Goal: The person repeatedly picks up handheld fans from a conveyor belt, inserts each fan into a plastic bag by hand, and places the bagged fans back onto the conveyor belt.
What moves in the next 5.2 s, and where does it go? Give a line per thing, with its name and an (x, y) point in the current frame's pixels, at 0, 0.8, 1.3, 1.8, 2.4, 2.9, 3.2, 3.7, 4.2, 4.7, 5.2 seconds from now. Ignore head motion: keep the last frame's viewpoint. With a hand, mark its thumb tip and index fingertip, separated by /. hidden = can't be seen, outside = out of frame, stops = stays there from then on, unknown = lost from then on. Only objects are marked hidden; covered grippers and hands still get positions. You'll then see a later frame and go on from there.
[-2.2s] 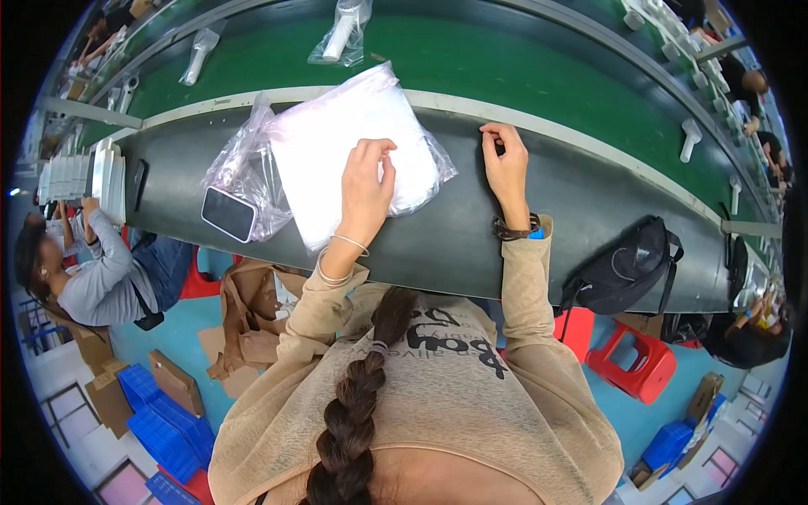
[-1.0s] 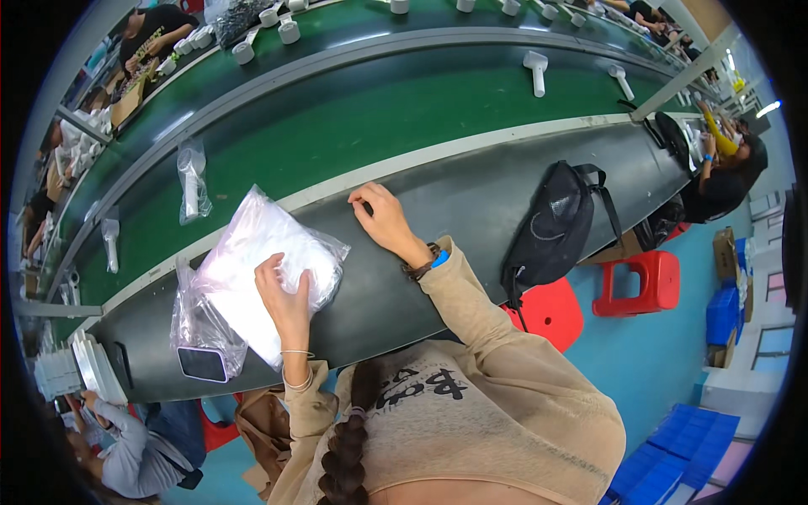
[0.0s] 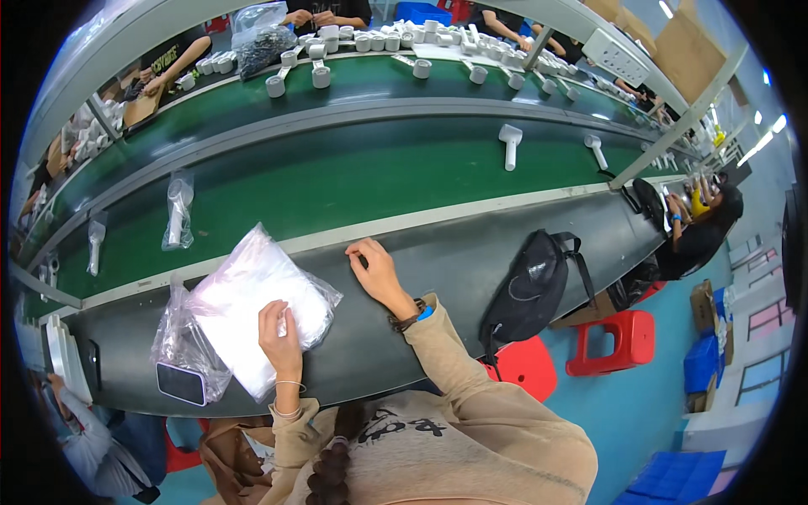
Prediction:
white handheld fan: (510, 143) (510, 143) (510, 143) (470, 150) (298, 188) (202, 348) (221, 347) (200, 356) (258, 323) (304, 318) (315, 238)
clear plastic bag: hidden hidden hidden hidden hidden (247, 341) (238, 350) (252, 328) (275, 311) (302, 306) (315, 232)
left hand: (286, 313)/(284, 305) (287, 313)/(284, 307) (287, 312)/(285, 303) (280, 320)/(286, 309) (287, 304)/(287, 290) (272, 296)/(271, 276) (277, 295)/(281, 272) (256, 276)/(264, 259) (256, 276)/(264, 266) (259, 275)/(268, 266) (275, 295)/(277, 283)
right hand: (353, 255)/(350, 250) (360, 254)/(354, 254) (398, 158)/(402, 155) (475, 141)/(484, 128) (362, 160)/(368, 127) (325, 300)/(354, 256) (322, 309)/(354, 267) (297, 293)/(281, 258) (305, 296)/(299, 285) (283, 281)/(290, 278) (310, 193)/(314, 188)

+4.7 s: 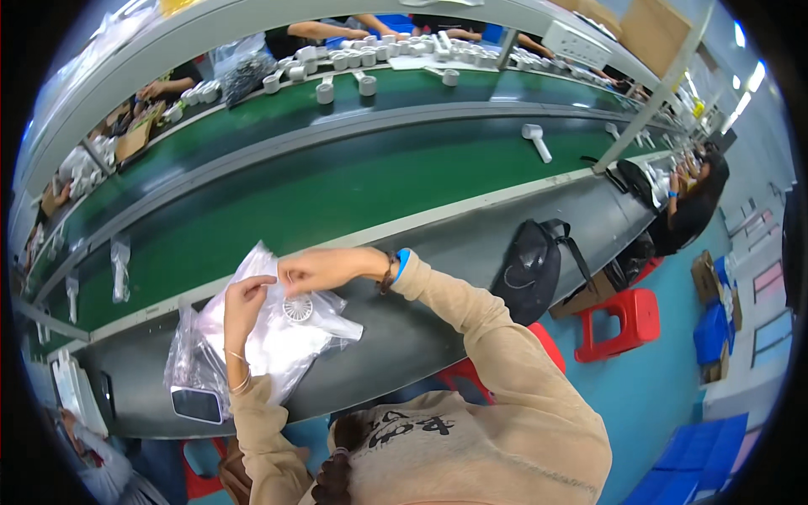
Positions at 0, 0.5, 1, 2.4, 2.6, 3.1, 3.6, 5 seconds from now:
white handheld fan: (313, 316) (317, 238) (321, 188) (268, 201) stops
white handheld fan: (537, 140) (537, 140) (537, 140) (537, 140) (537, 140) (537, 140) (537, 140) (469, 141)
clear plastic bag: (309, 311) (317, 237) (318, 193) (266, 204) stops
left hand: (264, 290)/(273, 281) (281, 308)/(283, 296) (301, 334)/(301, 326) (314, 333)/(311, 331) (311, 332)/(308, 331) (303, 328)/(299, 323) (307, 326)/(294, 317) (300, 331)/(298, 319)
right hand: (289, 291)/(295, 288) (307, 206)/(310, 202) (311, 152)/(317, 146) (363, 249)/(360, 245) (362, 248)/(359, 245) (363, 249)/(359, 245) (363, 250)/(359, 247) (463, 140)/(463, 129)

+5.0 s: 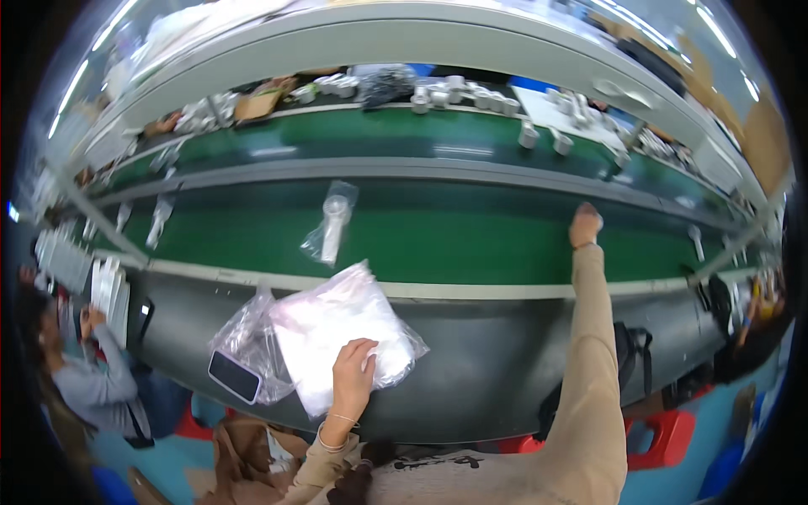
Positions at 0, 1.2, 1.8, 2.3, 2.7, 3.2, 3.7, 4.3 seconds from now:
white handheld fan: (591, 221) (416, 338) (370, 344) (385, 322) (397, 335) (397, 330) (412, 336) (448, 214)
clear plastic bag: hidden (395, 353) (370, 351) (385, 322) (395, 331) (396, 328) (412, 331) (443, 220)
left hand: (372, 355)/(375, 344) (373, 335)/(371, 332) (351, 325)/(348, 319) (346, 295)/(344, 292) (359, 295)/(356, 293) (358, 292)/(358, 289) (375, 292)/(374, 290) (397, 353)/(398, 346)
right hand: (583, 215)/(586, 204) (430, 352)/(464, 328) (378, 360)/(370, 327) (392, 331)/(391, 296) (390, 316)/(390, 311) (404, 322)/(399, 311) (406, 308)/(407, 301) (447, 176)/(449, 170)

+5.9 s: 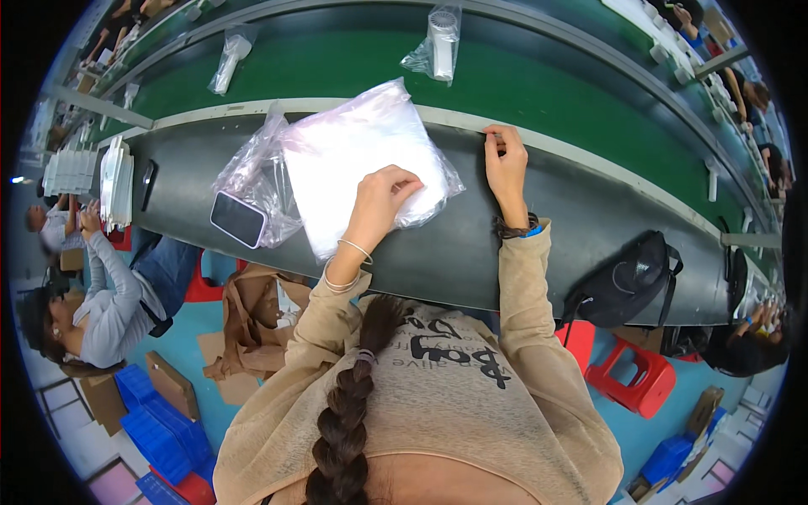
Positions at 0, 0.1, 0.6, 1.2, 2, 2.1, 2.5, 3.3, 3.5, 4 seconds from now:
left hand: (417, 187)/(413, 187) (414, 182)/(412, 178) (408, 183)/(408, 173) (433, 186)/(422, 172) (423, 185)/(416, 172) stops

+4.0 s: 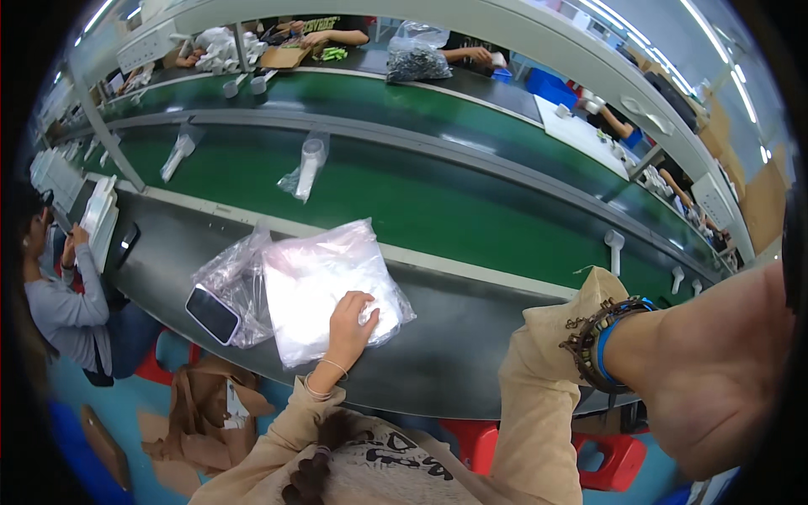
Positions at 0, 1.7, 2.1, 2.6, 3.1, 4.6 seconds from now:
white handheld fan: (615, 249) (615, 249) (615, 249) (615, 249) (615, 249) (476, 237)
left hand: (378, 310)/(373, 300) (371, 314)/(366, 305) (367, 311)/(371, 307) (364, 317)/(364, 306) (373, 321)/(363, 299) (362, 301)/(353, 282)

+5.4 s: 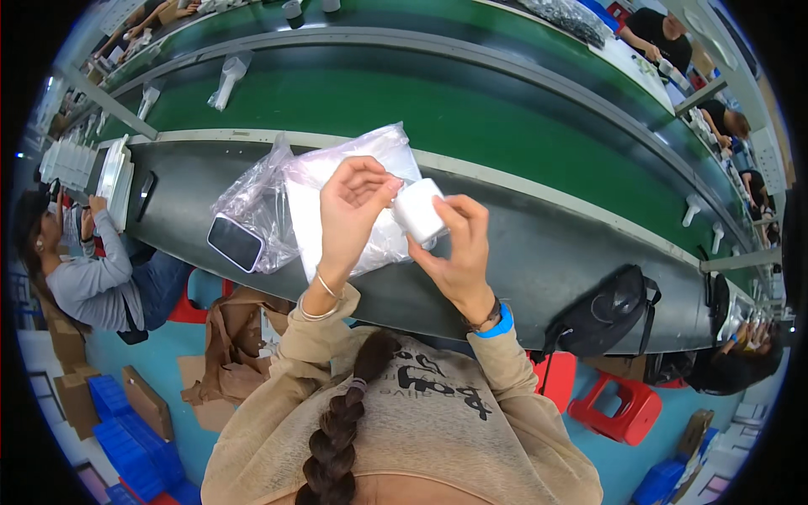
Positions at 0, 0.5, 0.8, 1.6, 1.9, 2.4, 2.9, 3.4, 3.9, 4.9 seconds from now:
white handheld fan: (418, 212) (397, 204) (431, 207) (487, 103) stops
clear plastic bag: (396, 222) (400, 208) (426, 197) (479, 108) stops
left hand: (395, 185)/(383, 169) (386, 154)/(376, 148) (404, 139)/(400, 134) (414, 244)/(410, 230) (411, 247)/(409, 235) (404, 239)/(404, 231) (402, 228)/(399, 223) (401, 227)/(399, 213) (393, 223)/(393, 215) (379, 220)/(383, 212)
right hand: (415, 238)/(437, 200) (423, 204)/(424, 192) (461, 146)/(461, 148) (523, 86)/(534, 80) (499, 169)/(501, 158) (497, 173)/(488, 170) (490, 175)/(485, 172) (487, 175)/(481, 175) (485, 176)/(479, 176) (474, 178)/(472, 178)

